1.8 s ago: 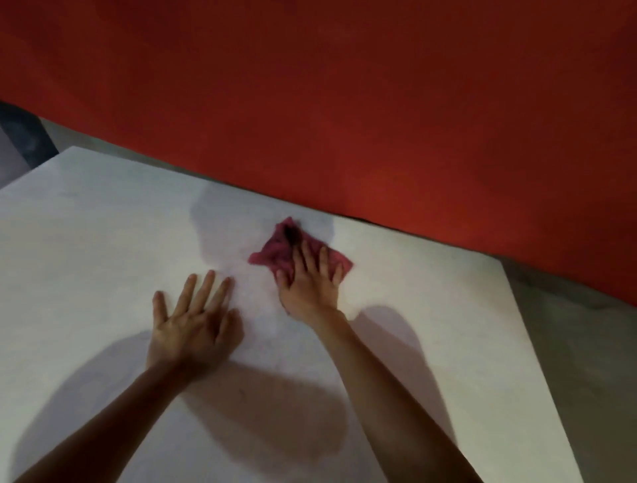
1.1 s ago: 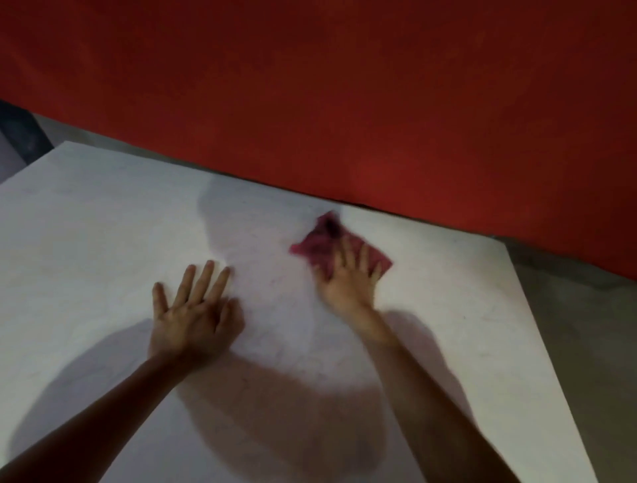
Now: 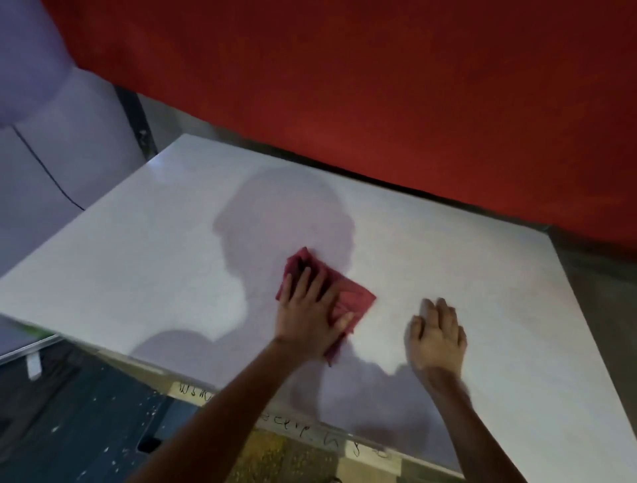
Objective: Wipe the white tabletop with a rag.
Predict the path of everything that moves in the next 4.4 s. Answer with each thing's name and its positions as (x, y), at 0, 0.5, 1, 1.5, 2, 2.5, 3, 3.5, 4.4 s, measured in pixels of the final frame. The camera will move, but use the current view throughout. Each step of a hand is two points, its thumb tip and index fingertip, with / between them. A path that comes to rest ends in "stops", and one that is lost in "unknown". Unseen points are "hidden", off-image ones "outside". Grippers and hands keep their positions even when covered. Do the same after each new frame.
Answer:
pink rag: (324, 295) (316, 326) (245, 310) (171, 234) (166, 192) (282, 184) (178, 159) (89, 240) (301, 333)
left hand: (341, 318)/(326, 300) (336, 359)/(323, 342) (276, 328)/(262, 321) (206, 232)/(188, 219) (198, 192)/(182, 177) (302, 194)/(298, 177) (204, 162)/(193, 148) (117, 243)/(114, 225) (219, 309)/(213, 279)
right hand: (418, 316)/(422, 310) (417, 318)/(424, 305) (312, 266)/(320, 245) (283, 245)/(295, 223) (283, 254)/(295, 247) (288, 238)/(306, 238) (287, 239)/(305, 245) (290, 247)/(301, 232) (275, 328)/(287, 285)

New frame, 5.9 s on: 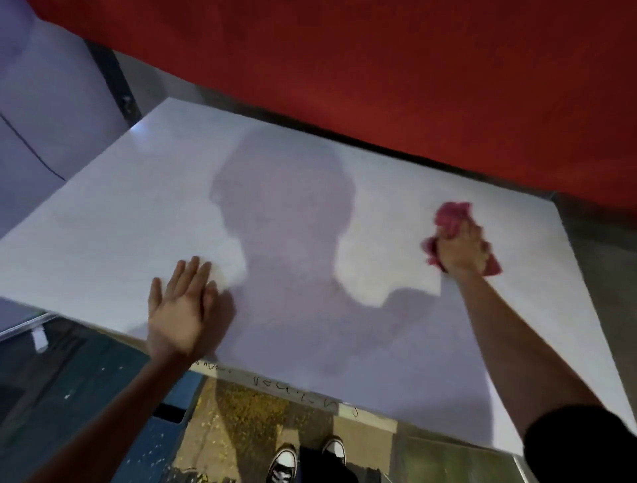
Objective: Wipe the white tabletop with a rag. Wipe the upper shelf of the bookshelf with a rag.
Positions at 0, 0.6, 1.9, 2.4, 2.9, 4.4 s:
pink rag: (458, 237) (327, 283) (352, 283) (414, 377) (568, 406) (310, 444)
left hand: (211, 284)/(206, 261) (214, 282)/(194, 252) (225, 291)/(223, 273) (219, 296)/(218, 266) (226, 296)/(222, 270) (227, 382)/(252, 347)
right hand: (439, 234)/(460, 216) (309, 286)/(302, 265) (325, 277)/(340, 245) (390, 374)/(395, 318) (547, 380)/(582, 366) (290, 479)/(297, 426)

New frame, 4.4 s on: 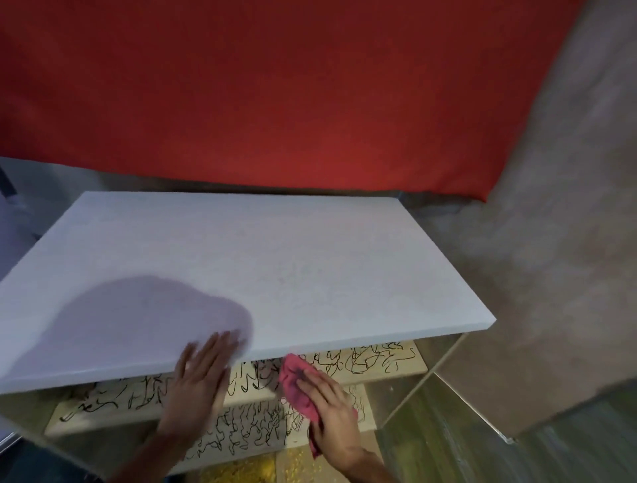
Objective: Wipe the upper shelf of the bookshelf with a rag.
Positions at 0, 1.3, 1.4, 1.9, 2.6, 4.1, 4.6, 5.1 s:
pink rag: (304, 393) (390, 316) (386, 314) (348, 321) (340, 337) (328, 305) (320, 286) (313, 269)
left hand: (228, 359)/(236, 337) (282, 340)/(268, 331) (282, 339)/(269, 331) (281, 340)/(270, 333) (281, 342)/(270, 331) (281, 341)/(270, 331) (282, 340)/(271, 327) (282, 339)/(275, 323)
right hand: (298, 430)/(290, 382) (381, 311)/(383, 311) (379, 307)/(380, 309) (342, 315)/(338, 309) (336, 331)/(334, 329) (322, 304)/(316, 295) unknown

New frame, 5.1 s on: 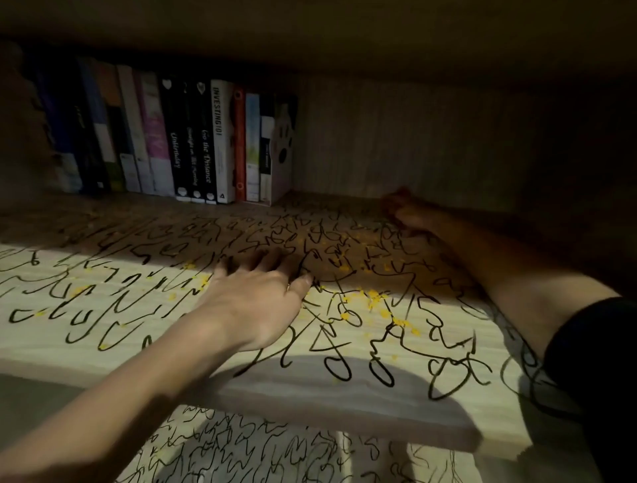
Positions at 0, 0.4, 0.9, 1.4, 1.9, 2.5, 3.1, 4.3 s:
pink rag: (400, 207) (367, 225) (375, 261) (507, 266) (630, 307) (419, 256) (254, 266) (303, 230)
left hand: (310, 269)/(303, 245) (308, 269)/(302, 249) (304, 270)/(296, 267) (304, 268)/(287, 277) (301, 267)/(286, 275) (111, 240)/(119, 234) (90, 255)/(99, 242) outside
right hand: (380, 205)/(377, 198) (370, 216)/(337, 205) (387, 258)/(345, 243) (485, 263)/(459, 250) (568, 300)/(605, 342) (414, 241)/(399, 256) (265, 266)/(240, 275) (283, 218)/(283, 227)

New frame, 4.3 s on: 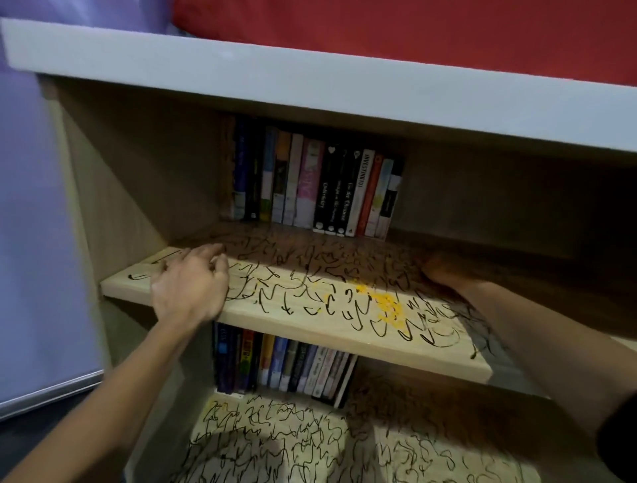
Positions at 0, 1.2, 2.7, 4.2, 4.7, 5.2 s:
pink rag: (434, 265) (408, 306) (373, 325) (379, 261) (327, 258) (267, 255)
left hand: (222, 249)/(220, 239) (231, 259)/(222, 253) (229, 261)/(221, 252) (403, 267)/(387, 243) unknown
right hand: (419, 254)/(414, 261) (395, 297)/(379, 283) (376, 324)/(342, 309) (431, 289)/(433, 288) (426, 288)/(428, 279) (423, 285)/(433, 287)

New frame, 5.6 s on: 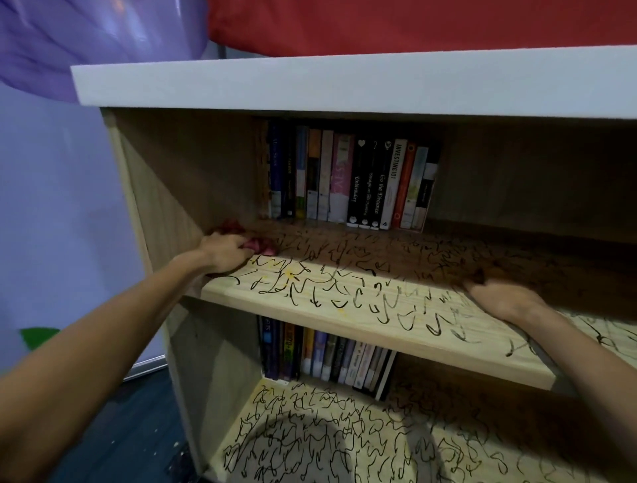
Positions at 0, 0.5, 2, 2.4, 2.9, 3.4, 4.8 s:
pink rag: (244, 241) (206, 226) (403, 277) (299, 254) (459, 331) (427, 310) (309, 219)
left hand: (254, 247)/(257, 239) (207, 225)/(210, 203) (400, 273)/(408, 263) (335, 251)/(313, 264) (468, 312)/(461, 320) (422, 306)/(432, 296) (322, 221)/(308, 220)
right hand: (459, 277)/(473, 281) (462, 279)/(473, 281) (465, 280)/(474, 288) (463, 277)/(469, 288) (464, 278)/(469, 299) (466, 281)/(473, 287) (418, 258)/(432, 252)

